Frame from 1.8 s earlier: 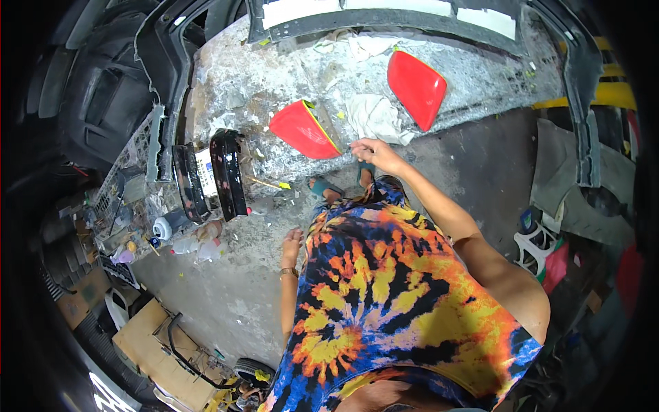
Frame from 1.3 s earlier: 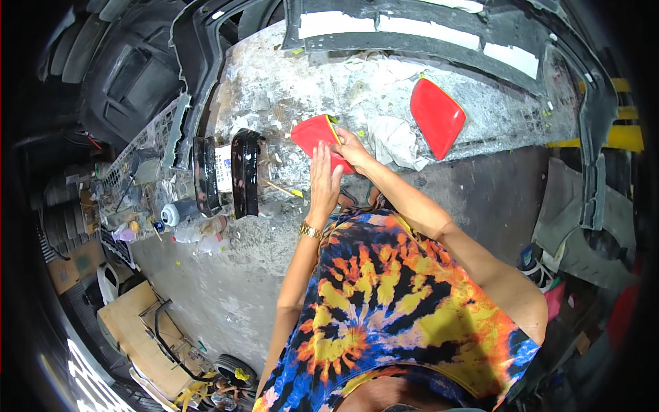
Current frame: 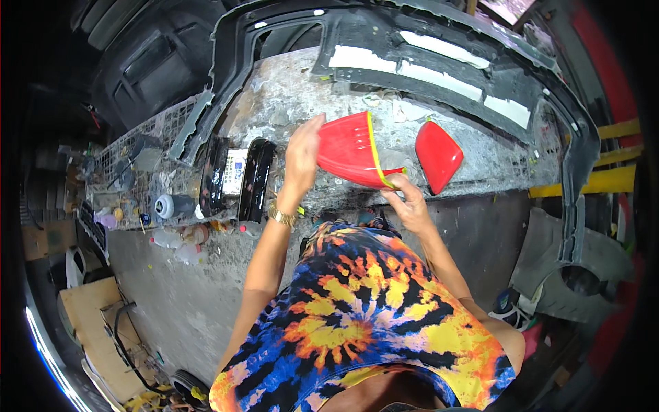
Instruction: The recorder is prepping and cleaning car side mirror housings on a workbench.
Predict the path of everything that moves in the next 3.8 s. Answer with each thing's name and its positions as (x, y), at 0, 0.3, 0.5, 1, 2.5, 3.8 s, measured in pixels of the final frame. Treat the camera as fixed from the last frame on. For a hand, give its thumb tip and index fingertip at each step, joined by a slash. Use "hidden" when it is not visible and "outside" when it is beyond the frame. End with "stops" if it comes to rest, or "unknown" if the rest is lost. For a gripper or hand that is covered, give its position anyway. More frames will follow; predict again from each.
red mirror housing with yellow taped edge: (350, 150) (353, 148) (353, 149) (320, 150) (362, 133) (352, 152)
left hand: (318, 137)/(321, 121) (284, 134)/(304, 126) (298, 139)/(303, 136) (370, 155)/(351, 113) (350, 200)/(350, 190) (369, 219)/(371, 215)
right hand: (384, 195)/(383, 183) (389, 193)/(389, 181) (391, 188)/(389, 179) (367, 185)/(361, 173) (383, 132)/(381, 117) (419, 187)/(423, 184)

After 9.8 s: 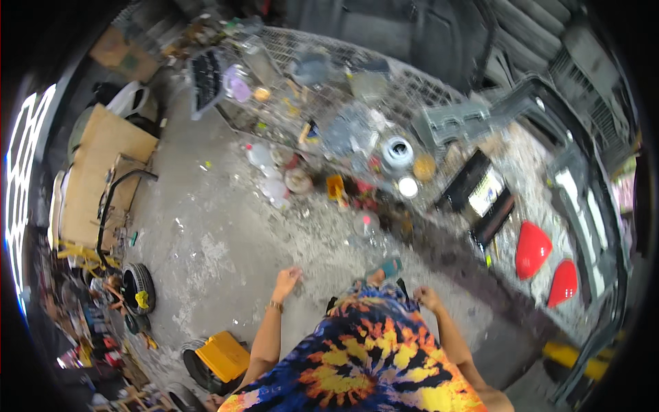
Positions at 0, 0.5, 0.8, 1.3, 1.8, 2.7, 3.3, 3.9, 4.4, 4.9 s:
red mirror housing with yellow taped edge: (531, 249) (531, 249) (531, 249) (531, 249) (531, 249) (531, 249) (531, 249) (552, 291) (570, 269) (550, 279)
round gray plastic tub: (311, 70) (311, 70) (311, 70) (314, 71) (308, 49) (509, 86) (553, 217) (544, 213) (522, 260) (555, 249)
left hand: (302, 271)/(300, 274) (255, 120)/(260, 122) (290, 75)/(291, 79) (303, 79)/(302, 83) (295, 54)/(294, 59) (441, 73)/(446, 83) (533, 221)/(529, 225) (529, 228)/(520, 220) (517, 272)/(506, 264) (523, 264)/(518, 261)
right hand: (413, 292)/(412, 296) (409, 278)/(407, 279) (364, 312)/(363, 310) (332, 318)/(333, 317) (327, 316)/(325, 316) (455, 317)/(454, 314) (523, 279)/(526, 279) (548, 305)/(548, 297) (570, 289)/(569, 279) (559, 303)/(557, 299)

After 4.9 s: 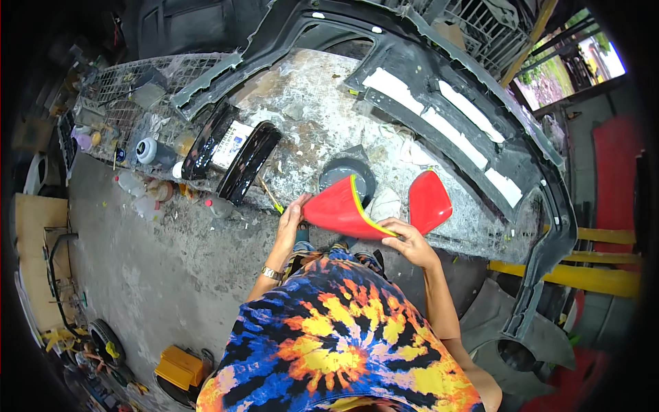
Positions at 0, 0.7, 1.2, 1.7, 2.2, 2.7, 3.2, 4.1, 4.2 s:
red mirror housing with yellow taped edge: (342, 211) (332, 190) (332, 197) (337, 194) (339, 186) (331, 212) (329, 218) (214, 291) (202, 299)
left hand: (294, 203)/(305, 198) (308, 189)/(293, 174) (314, 204)/(298, 173) (322, 209)/(302, 172) (312, 187)/(301, 167) (315, 222)/(306, 188) (282, 212)/(294, 196) (201, 301)/(207, 282) (189, 309)/(194, 290)
right hand: (386, 240)/(381, 234) (352, 182)/(348, 170) (353, 199)/(346, 185) (364, 202)/(357, 189) (367, 181)/(359, 168) (355, 197)/(347, 184) (361, 200)/(355, 190) (246, 282)/(241, 272) (232, 289)/(227, 278)

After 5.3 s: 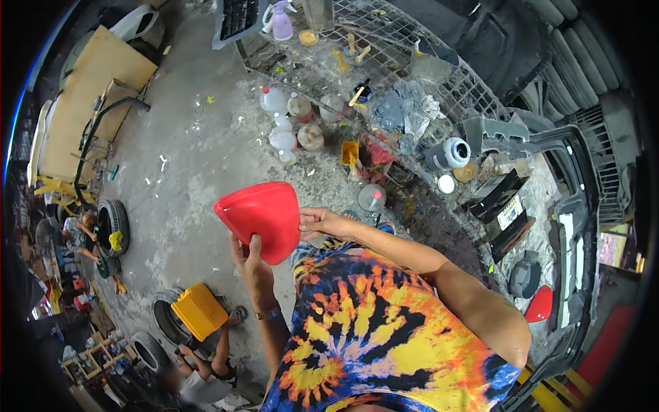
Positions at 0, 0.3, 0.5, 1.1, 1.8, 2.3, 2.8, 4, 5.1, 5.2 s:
red mirror housing with yellow taped edge: (263, 219) (253, 171) (232, 146) (211, 113) (202, 108) (210, 102) (212, 94) (327, 195) (528, 284) (525, 270)
rectangular metal can: (317, 12) (317, 12) (317, 12) (317, 12) (317, 12) (321, 1) outside (364, 303) (565, 307) (577, 281)
left hand: (255, 237)/(243, 222) (246, 178)/(239, 166) (230, 152)/(228, 141) (209, 116)/(210, 108) (199, 108)/(197, 107) (206, 103)/(205, 102) (205, 94)/(206, 94) (321, 198)/(335, 185) (515, 286)/(527, 265) (515, 275)/(521, 248)
right hand: (301, 226)/(290, 215) (295, 201)/(291, 194) (282, 178)/(282, 178) (265, 105)/(269, 102) outside (317, 5)/outside outside (351, 311)/(384, 329) (561, 325)/(581, 329) (575, 297)/(595, 300)

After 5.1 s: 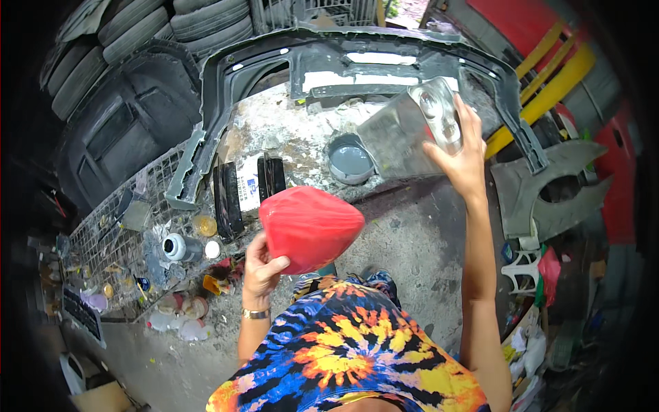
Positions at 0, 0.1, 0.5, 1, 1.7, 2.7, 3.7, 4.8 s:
red mirror housing with yellow taped edge: (309, 228) (288, 228) (286, 244) (283, 127) (282, 110) (289, 114) (300, 105) (284, 105)
rectangular metal can: (409, 129) (376, 99) (297, 112) (318, 107) (323, 97) stops
left hand: (287, 264)/(278, 227) (267, 265)/(252, 232) (280, 286)/(262, 268) (260, 138)/(258, 129) (256, 109)/(259, 108) (274, 116)/(265, 119) (303, 122)/(283, 125) (256, 101)/(261, 101)
right hand: (429, 147)/(459, 98) (394, 110)/(416, 61) (303, 114)/(292, 82) (327, 94)/(319, 84) (305, 130)/(303, 108) (308, 114)/(303, 108) (323, 89)/(312, 86) (306, 107)/(305, 104)

